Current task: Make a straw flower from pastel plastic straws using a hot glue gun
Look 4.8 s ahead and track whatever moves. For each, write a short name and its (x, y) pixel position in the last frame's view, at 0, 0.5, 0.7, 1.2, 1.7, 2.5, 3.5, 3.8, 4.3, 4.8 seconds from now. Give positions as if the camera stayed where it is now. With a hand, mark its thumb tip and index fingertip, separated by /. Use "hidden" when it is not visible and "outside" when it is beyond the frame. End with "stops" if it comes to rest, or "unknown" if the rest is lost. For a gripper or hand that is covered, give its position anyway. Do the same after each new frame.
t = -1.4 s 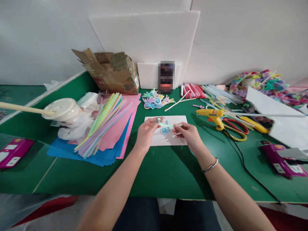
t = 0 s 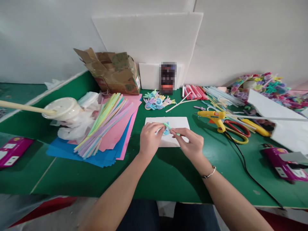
mint green pipe-cleaner straw: (167, 126) (165, 126) (163, 126) (162, 128) (165, 130) (167, 133) (172, 140) (170, 133) (169, 129) (163, 125)
left hand: (164, 127)/(167, 128) (163, 127)/(167, 127) (162, 125)/(166, 124) (165, 126)/(166, 124) (169, 130)/(167, 131) (172, 134)/(171, 133) (174, 141)/(173, 141) (171, 135)/(171, 132) (168, 128)/(169, 128) (162, 121)/(161, 123)
right hand: (174, 134)/(170, 133) (170, 139)/(164, 138) (169, 138)/(163, 135) (166, 135)/(167, 138) (169, 134)/(170, 137) (169, 138)/(172, 140) (174, 143)/(174, 145) (173, 139)/(174, 139) (171, 137)/(170, 137) (170, 87)/(169, 83)

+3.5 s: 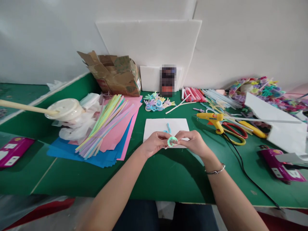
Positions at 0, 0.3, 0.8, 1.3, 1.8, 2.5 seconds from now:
mint green pipe-cleaner straw: (172, 141) (170, 134) (169, 130) (163, 127) stops
left hand: (174, 142)/(173, 142) (172, 135)/(171, 133) (169, 129)/(169, 129) (163, 122)/(162, 124) stops
right hand: (174, 143)/(174, 145) (173, 140)/(174, 140) (172, 138)/(170, 138) (170, 89)/(169, 86) (165, 84)/(166, 80) (167, 85)/(166, 84)

